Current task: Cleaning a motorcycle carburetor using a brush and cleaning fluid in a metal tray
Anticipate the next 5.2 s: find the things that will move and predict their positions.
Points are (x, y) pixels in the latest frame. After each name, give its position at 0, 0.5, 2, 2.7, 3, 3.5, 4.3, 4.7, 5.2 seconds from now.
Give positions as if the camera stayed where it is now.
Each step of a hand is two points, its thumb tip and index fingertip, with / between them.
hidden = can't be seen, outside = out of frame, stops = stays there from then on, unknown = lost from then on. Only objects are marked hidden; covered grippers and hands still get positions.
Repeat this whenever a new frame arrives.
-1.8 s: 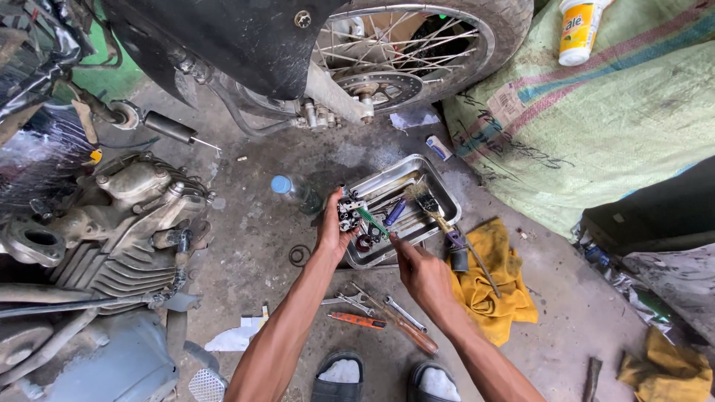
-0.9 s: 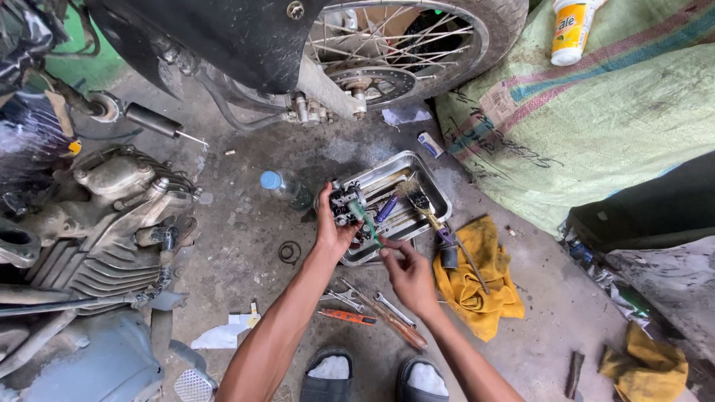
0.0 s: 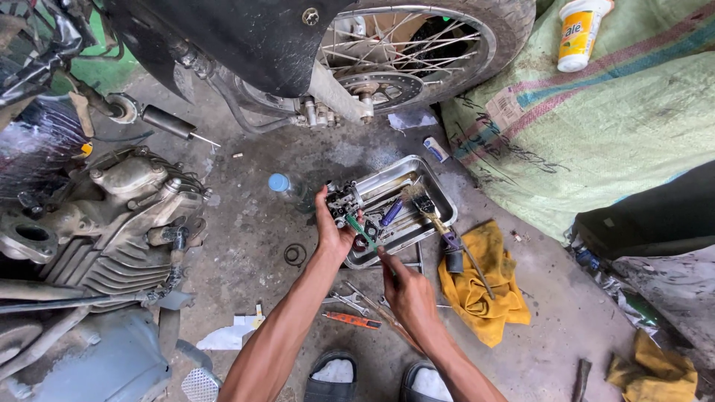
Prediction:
metal carburetor body: (343, 203) (336, 206) (351, 217) (349, 196) stops
green toothbrush: (369, 240) (359, 243) (423, 195) (391, 219) (374, 235) (367, 232) (365, 225) (366, 231) (362, 235)
left hand: (325, 188)/(345, 192) (312, 185)/(336, 197) (329, 197)/(346, 206) (327, 181)/(344, 190) (322, 179)/(341, 185) (324, 189)/(339, 188) (316, 200)/(328, 201) (318, 196)/(340, 201) (315, 192)/(339, 196)
right hand: (385, 270)/(380, 254) (369, 270)/(362, 262) (427, 208)/(427, 200) (403, 243)/(396, 229) (379, 260)/(373, 243) (374, 269)/(374, 246) (374, 266)/(374, 239) (370, 268)/(365, 246) (367, 275)/(361, 251)

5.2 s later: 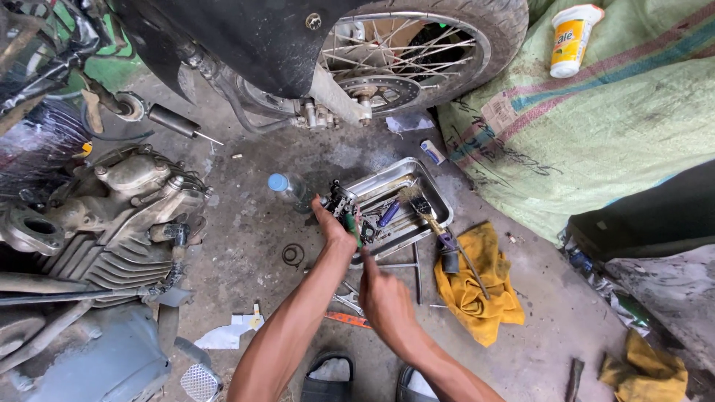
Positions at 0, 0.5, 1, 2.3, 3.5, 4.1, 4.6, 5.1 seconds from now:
green toothbrush: (357, 238) (360, 227) (358, 232) (360, 233) (375, 227) (359, 238) (362, 235) (367, 242)
right hand: (362, 278)/(356, 254) (369, 265)/(371, 239) (370, 274)/(368, 241) (368, 278)/(372, 244) (374, 266)/(375, 238) (368, 280)/(371, 251) (371, 271)/(372, 246) (373, 277)/(374, 250)

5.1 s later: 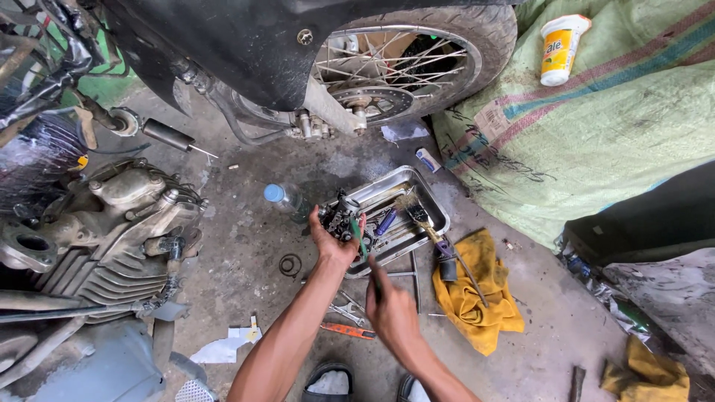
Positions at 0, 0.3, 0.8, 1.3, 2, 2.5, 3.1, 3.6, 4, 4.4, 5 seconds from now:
metal carburetor body: (340, 214) (342, 214) (347, 216) (349, 214) (353, 217) (354, 214) (353, 222) (345, 229) (353, 222) (348, 222) (337, 216)
green toothbrush: (364, 248) (363, 250) (356, 230) (365, 245) (362, 253) (352, 244) (350, 251) (352, 221) (353, 246) (350, 247) (350, 256)
left hand: (318, 205)/(338, 206) (319, 206)/(338, 201) (323, 209)/(355, 203) (328, 208)/(361, 200) (336, 214)/(366, 211) (343, 210)/(365, 212) (344, 217)/(359, 221) (343, 220)/(353, 226) (344, 213)/(359, 222) (339, 214)/(356, 222) (328, 209)/(349, 218)
right hand: (371, 283)/(371, 255) (373, 288)/(370, 263) (367, 266)/(361, 246) (371, 278)/(370, 256) (372, 288)/(370, 263) (365, 288)/(361, 263) (363, 293)/(358, 265) (358, 257)/(353, 238) (366, 287)/(362, 262) (363, 293)/(361, 264) (367, 297)/(363, 270)

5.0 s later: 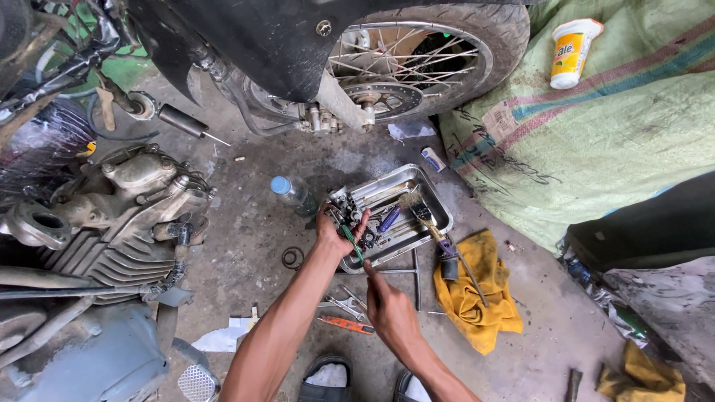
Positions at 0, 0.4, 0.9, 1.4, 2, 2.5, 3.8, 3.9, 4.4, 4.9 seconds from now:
metal carburetor body: (343, 209) (355, 213) (346, 207) (349, 210) (348, 210) (346, 212) (360, 187) (362, 183) (363, 196) (362, 193)
green toothbrush: (355, 248) (358, 233) (372, 241) (360, 239) (362, 235) (361, 243) (387, 198) (387, 194) (411, 208) (401, 208)
left hand: (334, 202)/(354, 212) (333, 204)/(353, 208) (332, 200)/(350, 199) (333, 202)/(359, 203) (328, 208)/(345, 205) (326, 205)/(344, 213) (349, 164)/(358, 178) (355, 159)/(361, 175) (357, 176)/(347, 189) (360, 175)/(358, 190)
right hand: (371, 290)/(368, 263) (370, 277)/(368, 251) (380, 282)/(379, 254) (369, 276)/(364, 259) (377, 272)/(374, 246) (371, 266)/(365, 255) (399, 213)/(393, 208) (401, 207)/(393, 202) (430, 223)/(422, 218) (418, 236)/(413, 226)

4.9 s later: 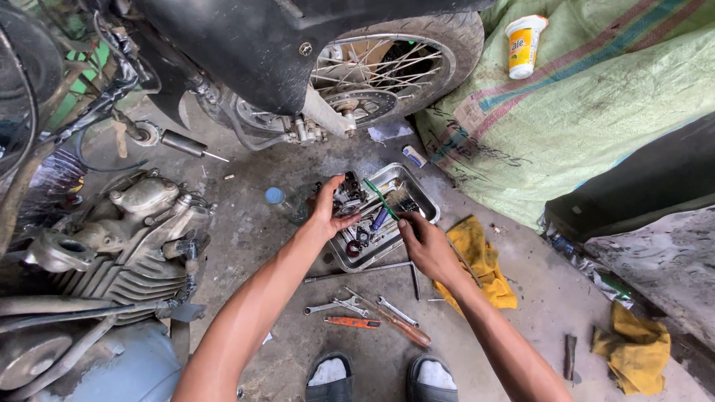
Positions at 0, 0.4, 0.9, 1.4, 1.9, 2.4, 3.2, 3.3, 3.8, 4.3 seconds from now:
green toothbrush: (383, 201) (380, 206) (379, 204) (391, 198) (382, 197) (381, 214) (369, 217) (368, 218) (366, 219) (373, 204)
left hand: (344, 177)/(343, 192) (341, 176)/(337, 191) (342, 181)/(340, 190) (340, 181)/(332, 184) (329, 180)/(323, 175) (354, 201)/(345, 179) (342, 196)/(334, 175) (349, 193)/(336, 179) (344, 190)/(331, 185) (323, 176)/(328, 183)
right hand: (402, 225)/(396, 217) (395, 230)/(390, 221) (394, 226)/(390, 219) (397, 219)/(394, 215) (398, 219)/(395, 209) (391, 226)/(387, 215) (382, 230)/(384, 245) (379, 235)/(376, 233) (381, 237)/(379, 229) (400, 225)/(402, 225)

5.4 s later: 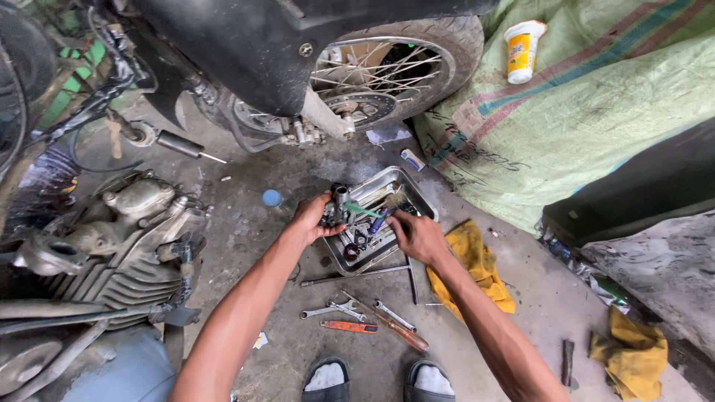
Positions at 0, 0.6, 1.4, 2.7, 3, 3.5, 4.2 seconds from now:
metal carburetor body: (336, 205) (332, 199) (337, 190) (335, 194) stops
green toothbrush: (366, 212) (359, 216) (366, 210) (361, 217) (362, 219) (358, 226) (358, 228)
left hand: (330, 191)/(335, 202) (320, 184)/(326, 190) (323, 177)/(326, 177) stops
right hand: (391, 222)/(395, 229) (377, 230)/(379, 240) (386, 231)/(390, 234) (382, 231)/(387, 241) (383, 235)/(382, 247) (374, 238)/(379, 258) (371, 241)/(373, 254)

